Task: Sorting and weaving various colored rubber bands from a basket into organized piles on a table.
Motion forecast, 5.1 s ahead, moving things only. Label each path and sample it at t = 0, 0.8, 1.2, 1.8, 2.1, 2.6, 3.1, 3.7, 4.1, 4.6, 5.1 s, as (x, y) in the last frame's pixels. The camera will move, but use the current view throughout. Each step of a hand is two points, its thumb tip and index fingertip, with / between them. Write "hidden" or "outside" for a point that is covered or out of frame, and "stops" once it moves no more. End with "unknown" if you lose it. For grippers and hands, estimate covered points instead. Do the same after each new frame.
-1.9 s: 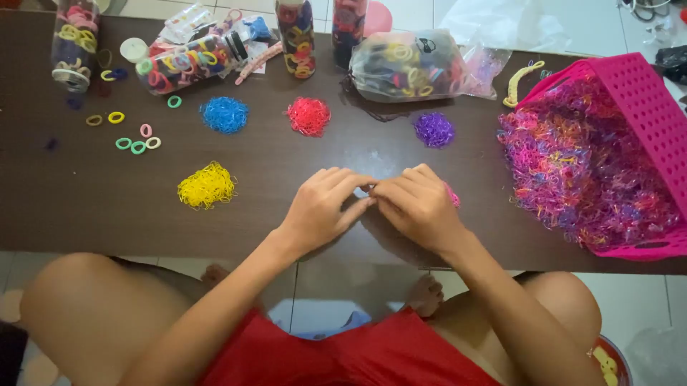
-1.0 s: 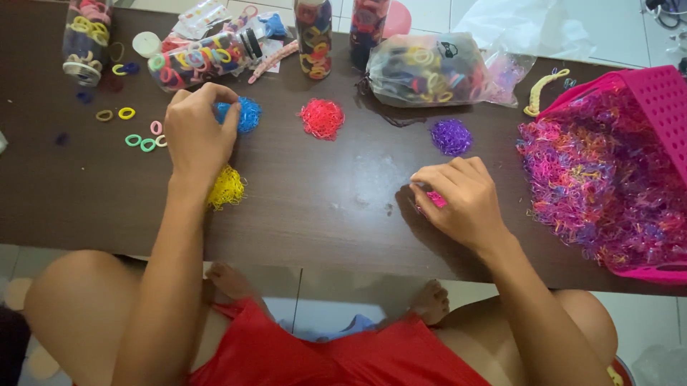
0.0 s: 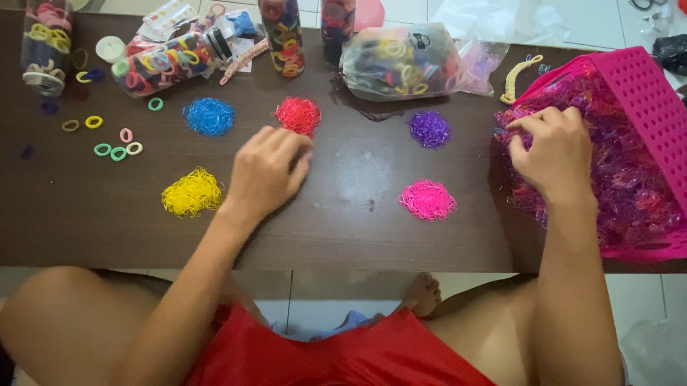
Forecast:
small red rubber band: hidden hidden hidden (527, 131) (531, 131) (487, 143) (464, 159) (393, 188) (379, 198) (292, 114) hidden
left hand: (305, 150)/(306, 147) (315, 163)/(316, 158) (314, 161)/(317, 156) (312, 161)/(315, 157) (312, 162)/(315, 157) (313, 163)/(316, 158) (313, 164)/(316, 160) (378, 201)/(379, 183) (376, 194)/(375, 194) (292, 118)/(291, 118) (282, 113)/(284, 103)
right hand: (522, 137)/(516, 126) (526, 166)/(518, 153) (505, 149)/(511, 131) (535, 137)/(532, 126) (540, 136)/(536, 126) (495, 150)/(493, 139) (469, 167)/(473, 157) (397, 193)/(398, 188) (380, 203)/(379, 199) (406, 185)/(406, 173) (435, 165)/(438, 150)

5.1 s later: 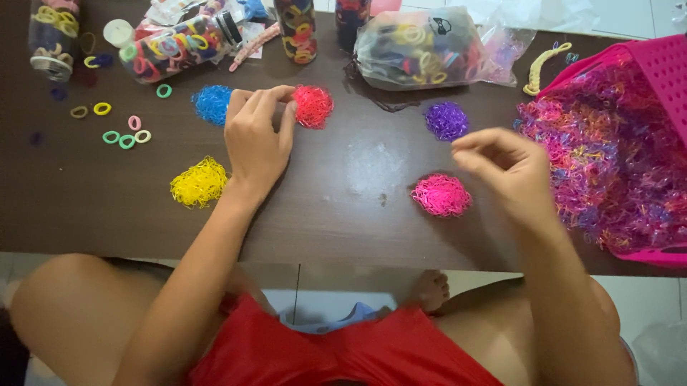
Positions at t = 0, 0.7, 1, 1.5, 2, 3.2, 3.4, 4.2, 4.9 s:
small purple rubber band: hidden hidden hidden hidden hidden hidden hidden (497, 152) (463, 114)
left hand: (293, 101)/(295, 91) (363, 176)/(364, 162) stops
right hand: (451, 159)/(455, 143) (527, 147)/(531, 129) (521, 149)/(522, 133) (549, 133)/(540, 124) (523, 151)/(523, 133) (512, 145)/(506, 134) (509, 148)/(509, 137) (508, 161)/(506, 148) (466, 117)/(469, 114)

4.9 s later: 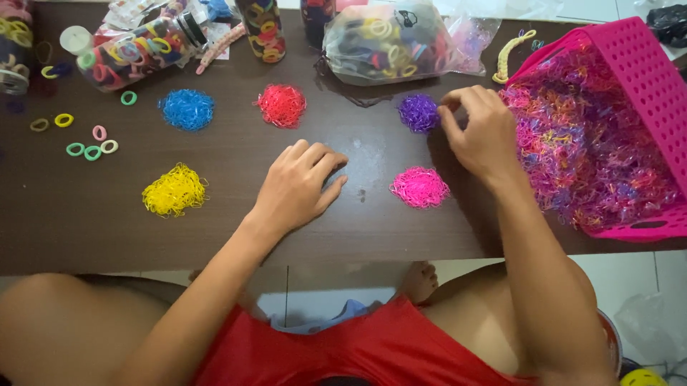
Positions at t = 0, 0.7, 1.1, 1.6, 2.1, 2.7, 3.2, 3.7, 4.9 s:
right hand: (442, 111)/(444, 107) (473, 135)/(476, 117) (479, 135)/(489, 129) (539, 112)/(541, 103) (540, 111)/(535, 98) (540, 103)/(535, 98) (514, 119)/(508, 117) (478, 150)/(475, 134) (497, 120)/(509, 115)

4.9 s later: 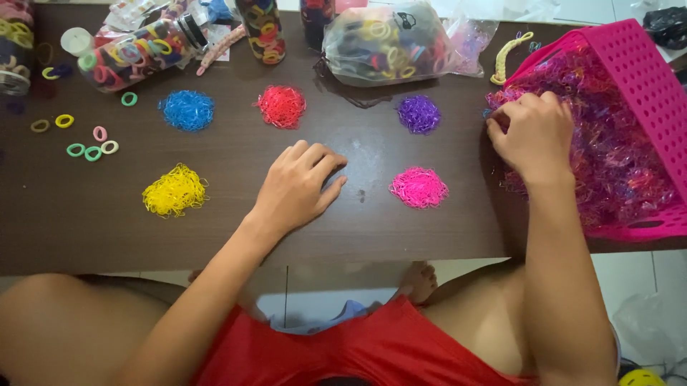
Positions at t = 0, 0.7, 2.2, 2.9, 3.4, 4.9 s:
small yellow rubber band: hidden (480, 140) (367, 204) (192, 184) hidden hidden
left hand: (340, 175)/(340, 162) (340, 176)/(340, 163) (363, 207)/(363, 201) (179, 187)/(178, 185) (243, 176)/(242, 158) (347, 195)/(349, 189)
right hand: (495, 120)/(507, 115) (488, 146)/(489, 143) (375, 195)/(369, 196) (456, 149)/(466, 155) (495, 106)/(501, 92) (362, 198)/(363, 186)

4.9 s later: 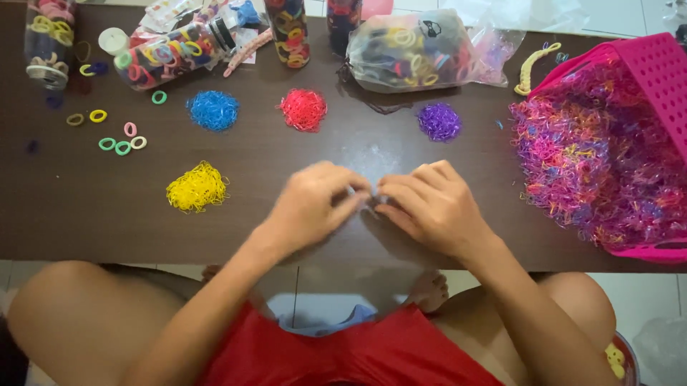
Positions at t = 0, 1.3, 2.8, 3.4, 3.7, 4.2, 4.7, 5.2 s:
small red rubber band: hidden hidden (454, 146) (381, 186) (304, 105) hidden hidden hidden
left hand: (362, 195)/(365, 189) (348, 179)/(349, 165) (358, 181)/(360, 163) (375, 183)/(377, 181) (302, 108)/(302, 109) (352, 157)/(351, 137) (376, 189)/(375, 167) (375, 188)/(376, 166)
right hand: (378, 198)/(379, 187) (511, 140)/(523, 126) (456, 142)/(458, 140) (386, 182)/(391, 181) (402, 167)/(405, 164) (536, 107)/(530, 100) (548, 125)/(533, 119) (540, 141)/(529, 130)

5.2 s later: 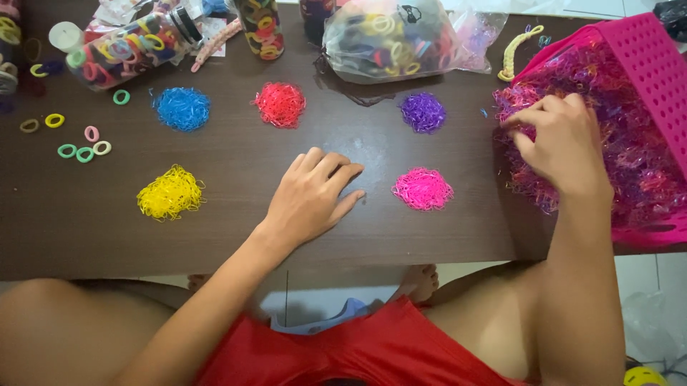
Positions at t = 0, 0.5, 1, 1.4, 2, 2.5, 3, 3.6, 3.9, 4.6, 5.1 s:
small pink rubber band: hidden hidden hidden hidden hidden hidden (508, 109) (412, 165) hidden hidden hidden
right hand: (521, 133)/(510, 121) (510, 150)/(508, 138) (503, 132)/(501, 124) (494, 129)/(488, 117) (469, 136)/(470, 127) (463, 103)/(458, 101) (519, 114)/(514, 109) (427, 168)/(417, 161) (516, 135)/(512, 122) (483, 143)/(480, 132) (456, 167)/(461, 156)

